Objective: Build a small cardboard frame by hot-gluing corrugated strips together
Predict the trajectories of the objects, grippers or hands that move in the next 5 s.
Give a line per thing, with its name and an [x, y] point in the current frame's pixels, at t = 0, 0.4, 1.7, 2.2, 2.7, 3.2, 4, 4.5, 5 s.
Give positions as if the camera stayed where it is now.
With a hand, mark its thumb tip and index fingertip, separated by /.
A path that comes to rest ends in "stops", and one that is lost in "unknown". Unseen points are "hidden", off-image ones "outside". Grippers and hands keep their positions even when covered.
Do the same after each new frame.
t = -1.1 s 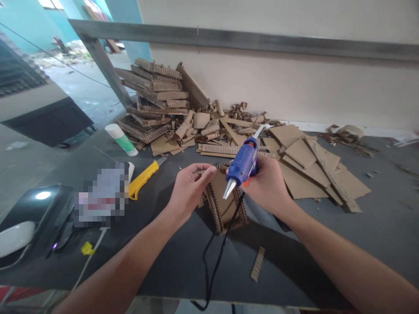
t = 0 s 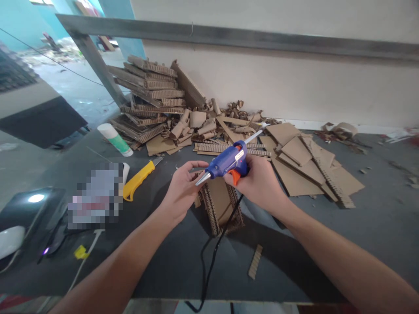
blue hot glue gun: [228, 161] [226, 164] hidden [224, 174] [232, 165] [246, 148] [244, 151] [250, 146] [247, 147]
small rectangular cardboard frame: [221, 205] [221, 205] [221, 205] [221, 205] [221, 205] [221, 205] [221, 205] [230, 208] [230, 216]
short corrugated cardboard strip: [197, 174] [195, 174] [205, 178] [202, 181] [204, 175] [206, 178] [200, 170] hidden hidden
left hand: [219, 173]/[209, 168] [215, 170]/[207, 167] [213, 175]/[216, 175] [210, 177]/[215, 179] [211, 171]/[211, 175] [215, 175]/[215, 175] [205, 173]/[201, 166] [217, 183]/[209, 177] [216, 187]/[208, 185]

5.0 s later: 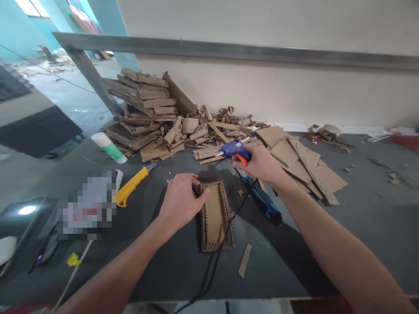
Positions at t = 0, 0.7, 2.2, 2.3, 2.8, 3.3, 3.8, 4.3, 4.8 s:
blue hot glue gun: [235, 151] [234, 151] [266, 161] [268, 161] [277, 160] [260, 179] [258, 170] [260, 168] [264, 158]
small rectangular cardboard frame: [215, 216] [207, 224] [229, 194] [227, 192] [226, 187] [225, 187] [221, 190] [210, 189] [197, 194]
left hand: [207, 190]/[199, 188] [203, 197]/[192, 205] [211, 184]/[206, 169] [211, 184]/[205, 169] [212, 185]/[204, 166] [211, 187]/[212, 179] [214, 184]/[222, 180] [213, 186]/[207, 162] [212, 190]/[203, 163]
right hand: [235, 163]/[237, 162] [238, 162]/[242, 161] [267, 169]/[274, 174] [268, 168]/[277, 174] [263, 168]/[268, 170] [248, 180]/[247, 176] [251, 178]/[256, 180] [253, 177]/[256, 177] unknown

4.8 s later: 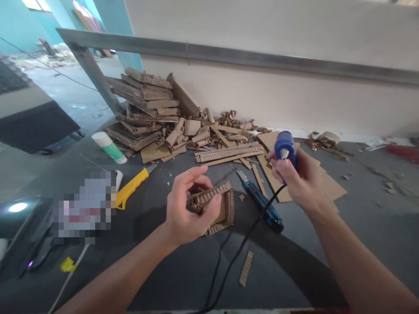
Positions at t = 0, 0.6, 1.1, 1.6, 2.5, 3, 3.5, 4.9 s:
blue hot glue gun: [268, 164] [279, 147] [273, 151] [267, 153] [267, 153] [269, 150] [273, 148] [260, 138]
small rectangular cardboard frame: [215, 207] [226, 202] [208, 200] [209, 201] [208, 201] [209, 200] [209, 200] [208, 189]
left hand: [216, 195]/[209, 168] [224, 210]/[226, 204] [211, 199]/[226, 198] [211, 200]/[229, 198] [211, 200]/[229, 197] [213, 199]/[227, 198] [213, 199]/[227, 198] [214, 188]/[205, 179]

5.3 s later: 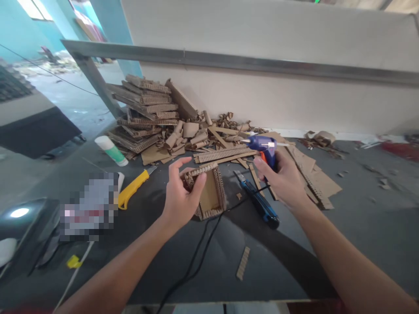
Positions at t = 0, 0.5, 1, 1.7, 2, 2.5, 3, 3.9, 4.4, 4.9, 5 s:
blue hot glue gun: [263, 147] [274, 162] [267, 165] [266, 166] [265, 166] [266, 165] [267, 165] [262, 167] stops
small rectangular cardboard frame: [209, 190] [218, 205] [218, 205] [218, 205] [218, 205] [212, 193] [219, 203] [219, 203] [219, 203] [219, 203] [219, 211]
small narrow cardboard strip: hidden hidden hidden hidden hidden hidden [197, 181] [217, 179] [220, 179] [215, 182] [213, 184]
left hand: [204, 174]/[192, 161] [204, 176]/[194, 160] [193, 181]/[197, 181] [200, 184]/[200, 185] [196, 184]/[199, 186] [192, 176]/[193, 179] [194, 182]/[199, 179] [215, 181]/[214, 182] [222, 179]/[221, 179] [215, 186]/[215, 183] [214, 184]/[215, 185]
right hand: [254, 159]/[259, 161] [263, 171]/[270, 171] [259, 175]/[266, 172] [259, 175]/[266, 173] [258, 176]/[265, 171] [259, 175]/[266, 172] [260, 175]/[267, 173] [257, 176]/[267, 178] stops

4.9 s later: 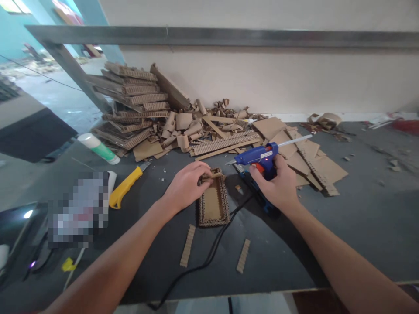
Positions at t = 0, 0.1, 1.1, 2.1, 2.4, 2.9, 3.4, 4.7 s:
blue hot glue gun: [258, 157] [258, 158] [259, 159] [244, 180] [245, 180] [249, 170] [245, 173] [228, 165]
small narrow cardboard strip: [211, 176] [209, 178] [209, 175] [214, 193] [216, 195] [218, 194] [220, 192] [192, 163]
left hand: [211, 180]/[211, 177] [209, 178]/[211, 178] [209, 177]/[211, 176] [226, 190]/[223, 193] [226, 190]/[224, 195] [232, 200]/[236, 200] [231, 195]/[231, 191] [193, 163]/[193, 162]
right hand: [252, 167]/[263, 169] [252, 168]/[264, 170] [247, 170]/[261, 172] [231, 193]/[236, 197] [233, 194]/[236, 197] [234, 182]/[237, 187] [229, 184]/[235, 193] [231, 175]/[238, 173]

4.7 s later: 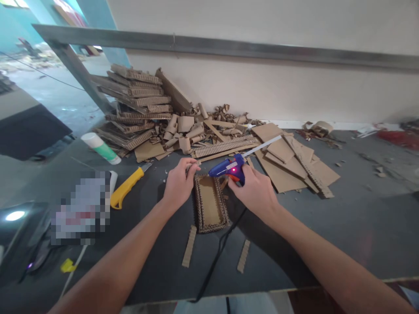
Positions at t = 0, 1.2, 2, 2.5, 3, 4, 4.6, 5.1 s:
blue hot glue gun: [229, 167] [225, 169] [229, 169] [239, 165] [239, 171] stops
small narrow cardboard strip: [194, 165] [194, 167] [194, 166] [198, 172] [202, 179] [200, 178] [204, 178] [209, 180]
left hand: [196, 165]/[195, 163] [196, 165]/[195, 165] [195, 164]/[195, 164] [202, 170]/[204, 170] [218, 183]/[208, 180] [207, 182]/[194, 187] [218, 180]/[212, 180] [222, 181]/[216, 190]
right hand: [232, 177]/[239, 175] [234, 177]/[235, 169] [244, 174]/[241, 164] [244, 172]/[248, 166] [228, 180]/[238, 186] [231, 182]/[241, 190] [234, 181]/[243, 189] [232, 181]/[239, 190]

